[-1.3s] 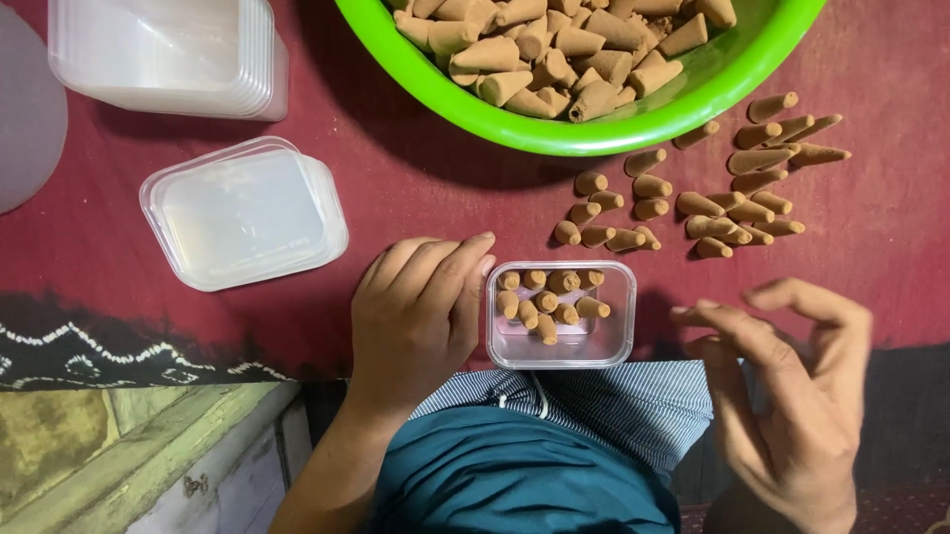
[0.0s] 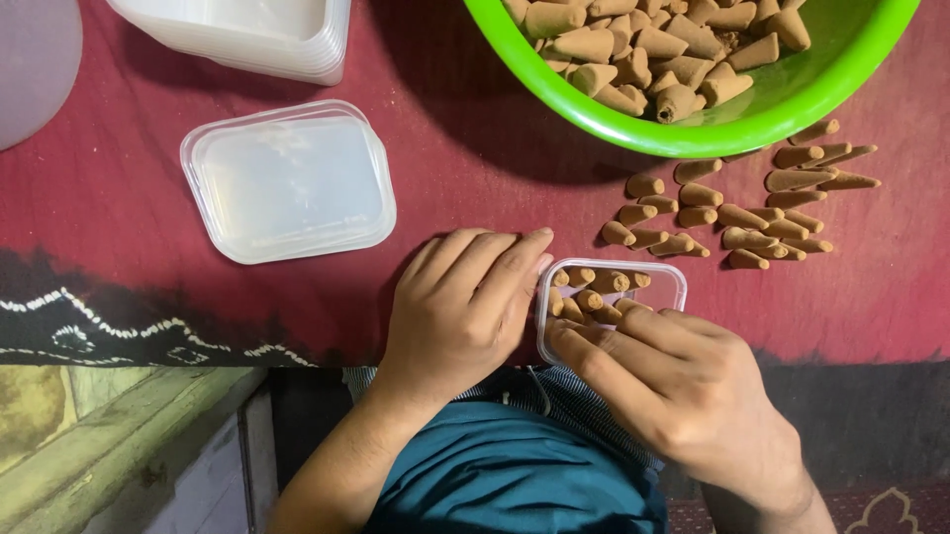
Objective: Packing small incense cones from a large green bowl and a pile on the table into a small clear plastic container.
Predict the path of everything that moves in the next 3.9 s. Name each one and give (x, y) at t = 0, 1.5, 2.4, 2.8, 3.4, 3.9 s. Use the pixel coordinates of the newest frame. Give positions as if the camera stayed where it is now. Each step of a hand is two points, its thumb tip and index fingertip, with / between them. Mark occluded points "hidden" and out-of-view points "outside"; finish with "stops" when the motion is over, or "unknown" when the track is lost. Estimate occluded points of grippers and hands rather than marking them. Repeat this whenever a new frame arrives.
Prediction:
left hand: (538, 251)/(548, 234) (560, 263)/(560, 244) (552, 264)/(568, 245) (550, 264)/(566, 245) (551, 262)/(567, 242) (556, 268)/(566, 248)
right hand: (578, 348)/(561, 337) (866, 253)/(868, 251) (847, 252)/(849, 249) (843, 252)/(847, 247) (845, 250)/(848, 245) (822, 248)/(857, 242)

